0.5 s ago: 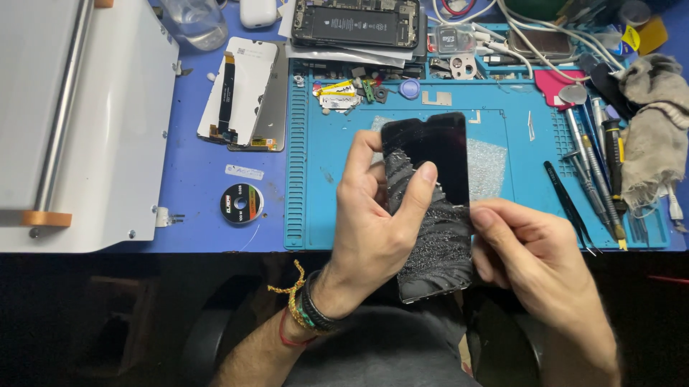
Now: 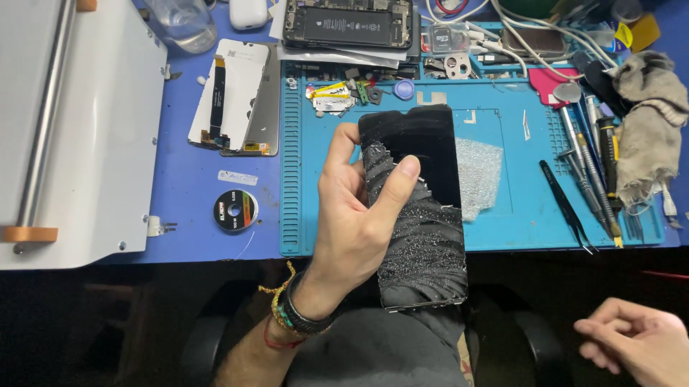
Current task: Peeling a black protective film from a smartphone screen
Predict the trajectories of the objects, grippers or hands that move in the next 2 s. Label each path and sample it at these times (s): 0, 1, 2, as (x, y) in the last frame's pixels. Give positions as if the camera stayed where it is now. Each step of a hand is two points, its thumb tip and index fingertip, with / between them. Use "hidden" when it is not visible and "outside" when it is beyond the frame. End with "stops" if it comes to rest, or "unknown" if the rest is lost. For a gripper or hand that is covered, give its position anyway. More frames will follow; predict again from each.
smartphone screen with partly peeled black film: (416, 206) (429, 278) (438, 120)
left hand: (415, 163)/(393, 149) (454, 190)/(401, 233) (419, 180)/(410, 200)
right hand: (575, 319)/(587, 337) (517, 220)/(492, 179) (433, 201)/(433, 191)

